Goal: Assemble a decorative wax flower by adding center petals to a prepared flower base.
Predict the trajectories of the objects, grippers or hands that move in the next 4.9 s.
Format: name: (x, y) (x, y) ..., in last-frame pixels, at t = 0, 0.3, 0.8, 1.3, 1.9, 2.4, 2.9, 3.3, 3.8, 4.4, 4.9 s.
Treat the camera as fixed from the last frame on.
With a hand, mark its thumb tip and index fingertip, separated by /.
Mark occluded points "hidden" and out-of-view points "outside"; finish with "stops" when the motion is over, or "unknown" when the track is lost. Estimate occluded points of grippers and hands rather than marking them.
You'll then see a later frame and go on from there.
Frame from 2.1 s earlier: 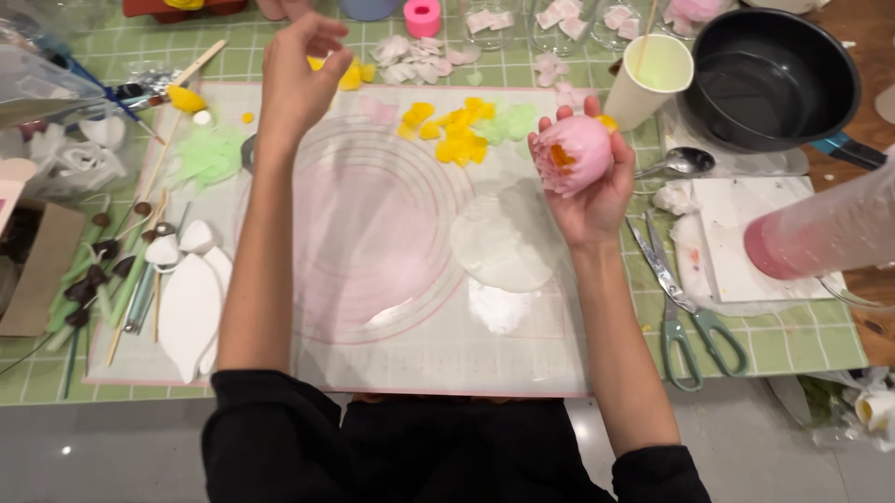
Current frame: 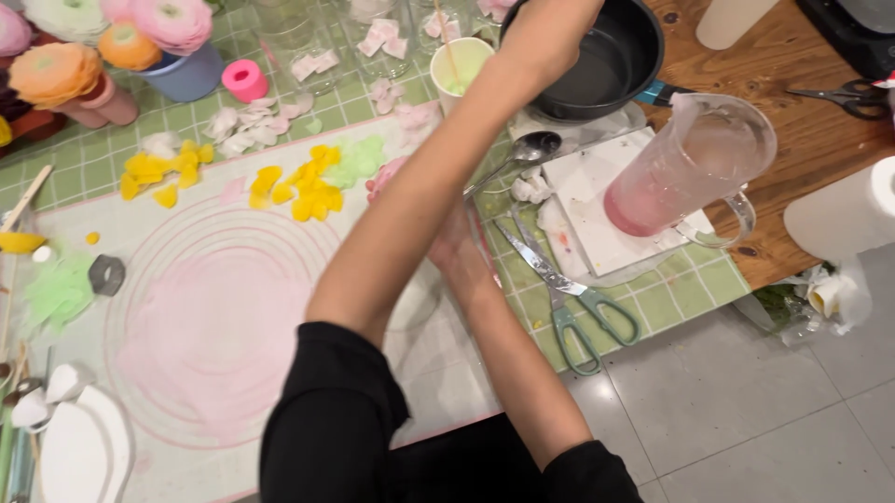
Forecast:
pink wax flower with yellow center: (387, 182) (393, 181) (392, 184) (416, 190) (416, 198) (420, 197) (421, 201) (425, 200) (419, 202) (422, 204) (415, 201)
left hand: (573, 32)/(589, 17) (549, 49)/(563, 39) (544, 53)/(554, 45) unknown
right hand: (439, 154)/(399, 155) (451, 153)/(413, 155) (441, 161)/(406, 167) (445, 153)/(402, 162) (438, 154)/(395, 168) (432, 151)/(400, 171) (427, 158)/(404, 173) (431, 159)/(412, 170) (436, 153)/(401, 168) (430, 163)/(408, 173) (426, 164)/(395, 171)

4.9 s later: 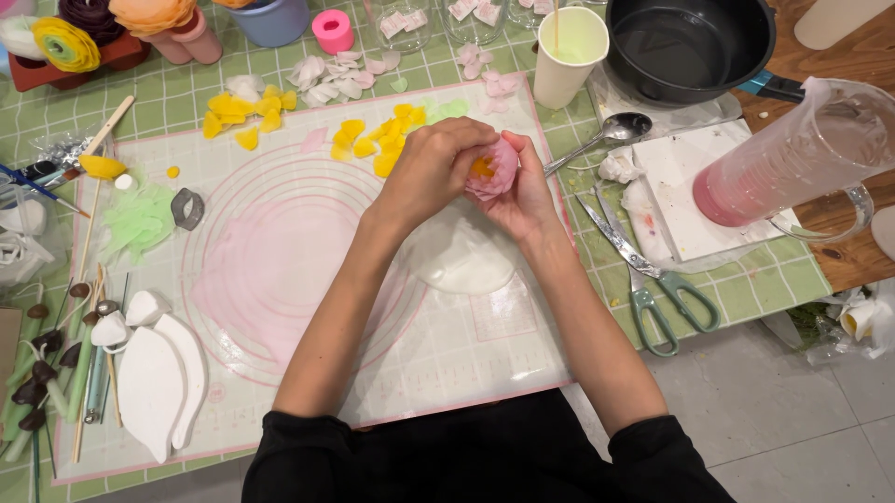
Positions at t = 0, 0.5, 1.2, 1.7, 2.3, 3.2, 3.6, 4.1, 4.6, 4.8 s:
pink wax flower with yellow center: (492, 168) (496, 172) (491, 168) (505, 152) (498, 147) (508, 117) (514, 119) (518, 149) (560, 180) (554, 164)
left hand: (478, 149)/(492, 134) (482, 154)/(498, 142) (481, 149)/(493, 136) (507, 202)/(509, 95) (486, 192)/(490, 73) (510, 163)/(474, 67) (520, 174)/(482, 66) (548, 207)/(512, 104) (589, 241)/(546, 128) (570, 226)/(538, 105)
right hand: (510, 130)/(476, 134) (509, 132)/(481, 137) (508, 135)/(478, 136) (521, 133)/(480, 130) (517, 125)/(471, 123) (530, 121)/(479, 114) (533, 122)/(479, 128) (518, 143)/(467, 160) (498, 173)/(509, 135) (512, 154)/(507, 118)

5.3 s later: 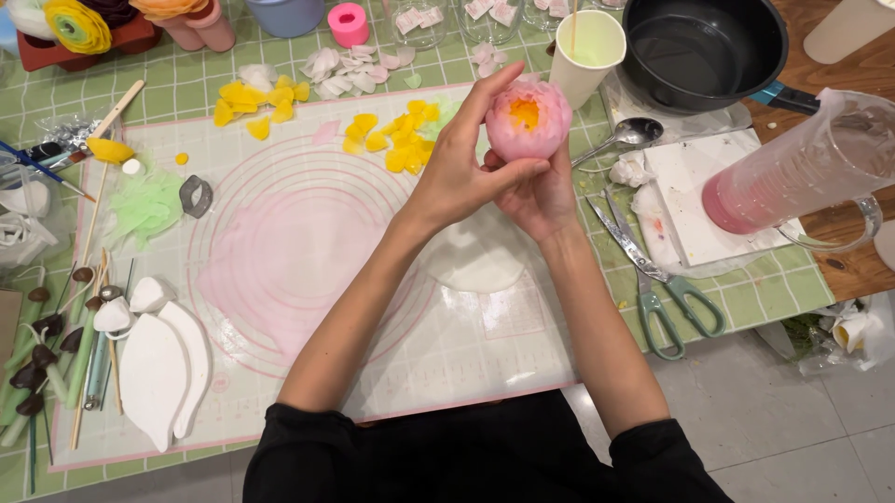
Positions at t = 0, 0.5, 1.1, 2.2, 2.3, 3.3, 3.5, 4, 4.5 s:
pink wax flower with yellow center: (527, 120) (524, 125) (515, 123) (525, 140) (527, 148) (548, 171) (524, 133) (519, 130) (498, 132)
pale pink wax petal: (324, 133) (324, 133) (324, 133) hidden hidden hidden hidden hidden (712, 29)
left hand: (543, 175)/(518, 63) (543, 186)/(516, 51) (498, 172)/(509, 81) (324, 136)/(322, 111) (322, 132)/(321, 117) unknown
right hand: (567, 120)/(505, 112) (580, 116)/(508, 99) (570, 113)/(508, 88) (573, 114)/(513, 102) (570, 119)/(514, 103) (564, 144)/(535, 140) (571, 124)/(527, 109) (562, 123)/(533, 110) (566, 124)/(521, 123)

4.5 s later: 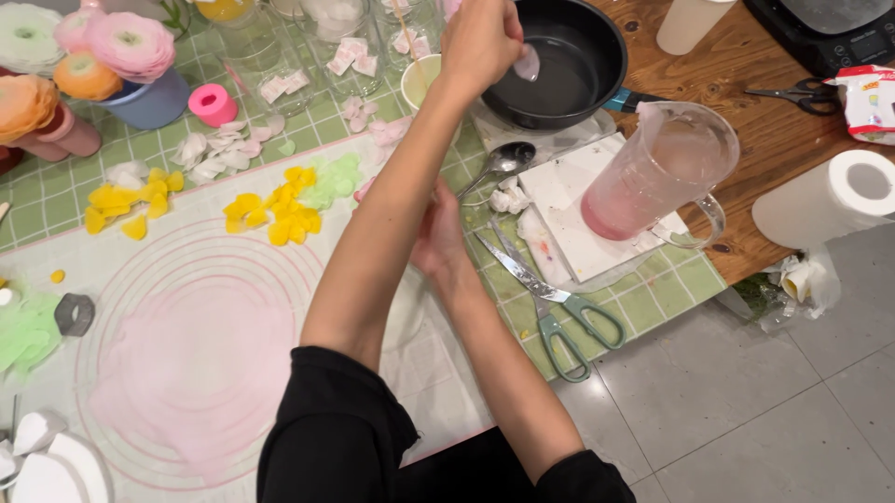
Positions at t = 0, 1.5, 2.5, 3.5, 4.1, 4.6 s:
pink wax flower with yellow center: (366, 191) (409, 213) (421, 202) (400, 210) (405, 211) (397, 199)
left hand: (518, 53)/(506, 43) (374, 221)/(391, 203) (399, 241)/(393, 206) (385, 226)/(378, 204) (387, 226)/(379, 206) (401, 254)/(374, 161)
right hand: (430, 170)/(389, 178) (410, 171)/(395, 181) (435, 171)/(405, 158) (411, 175)/(381, 172) (411, 178)/(387, 177) (434, 158)/(377, 168)

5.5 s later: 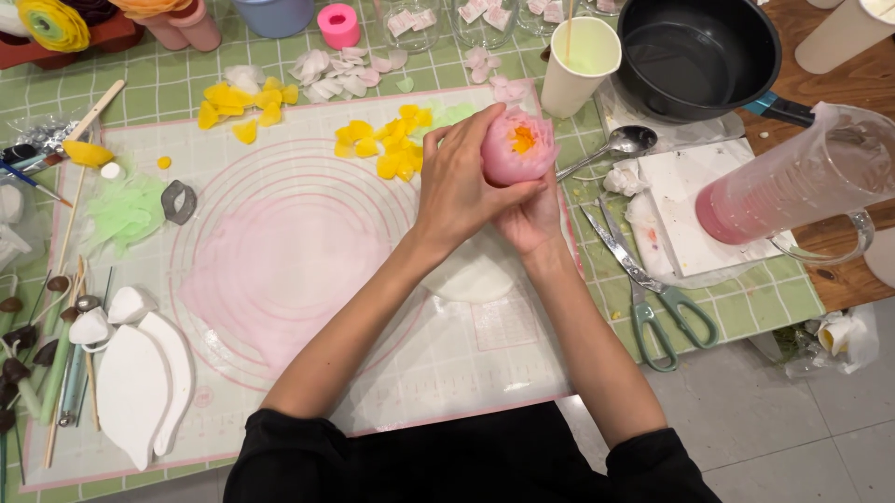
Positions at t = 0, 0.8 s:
pink wax flower with yellow center: (517, 148) (533, 163)
left hand: (538, 193)/(497, 106) (530, 206)/(530, 111)
right hand: (550, 140)/(505, 126) (569, 123)/(515, 111)

